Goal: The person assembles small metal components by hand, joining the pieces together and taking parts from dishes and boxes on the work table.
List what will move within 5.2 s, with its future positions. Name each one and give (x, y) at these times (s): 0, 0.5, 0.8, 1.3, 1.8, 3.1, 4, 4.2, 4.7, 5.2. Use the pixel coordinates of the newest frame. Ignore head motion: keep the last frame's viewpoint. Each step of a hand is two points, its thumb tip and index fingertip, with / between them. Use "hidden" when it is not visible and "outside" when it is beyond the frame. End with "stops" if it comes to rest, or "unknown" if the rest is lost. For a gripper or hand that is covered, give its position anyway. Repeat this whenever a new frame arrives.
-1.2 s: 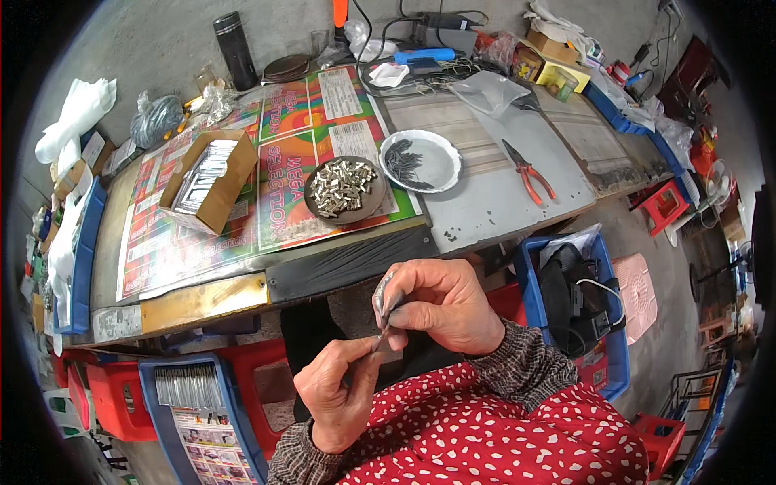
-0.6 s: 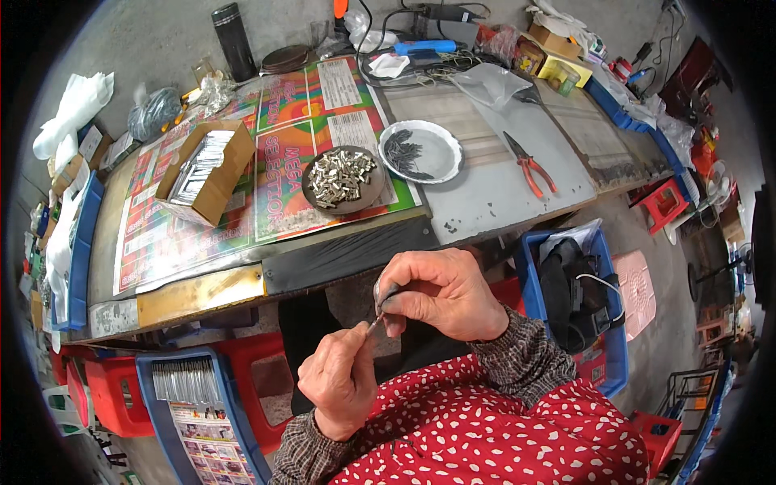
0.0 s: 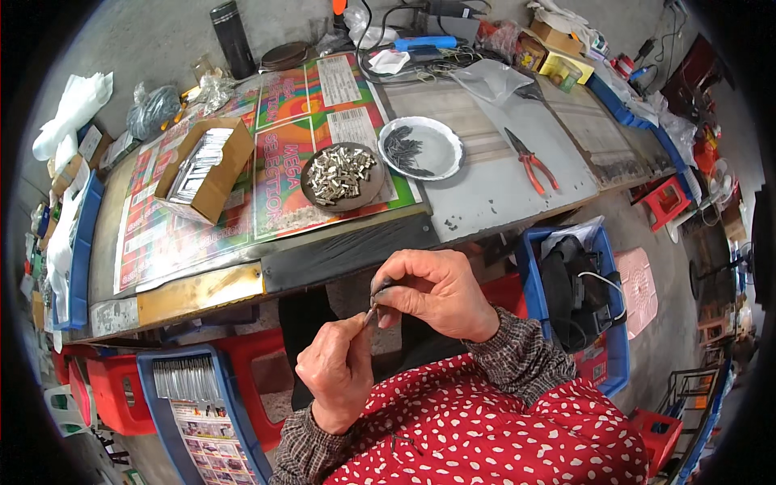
slim metal clip with pointed tip: (370, 316) (366, 310) (355, 304) (342, 302) (343, 303) (367, 325) (365, 326) (370, 329) (371, 327) (376, 327)
bunch of small dark pins: (384, 287) (391, 280) (386, 223) hidden hidden (379, 300) (369, 300) (372, 304) (369, 304) (377, 303)
left hand: (364, 324)/(362, 319) (360, 323)/(357, 319) (353, 322)/(347, 315) (337, 318)/(331, 312) (341, 319)/(335, 314) (367, 336)/(361, 330) stops
right hand: (381, 294)/(376, 292) (375, 292)/(376, 285) (376, 237)/(376, 215) (368, 216)/(362, 183) (369, 213)/(364, 194) (378, 315)/(375, 301) (363, 312)/(371, 307) (366, 315)/(374, 312) (366, 311)/(371, 308) (370, 312)/(379, 309)

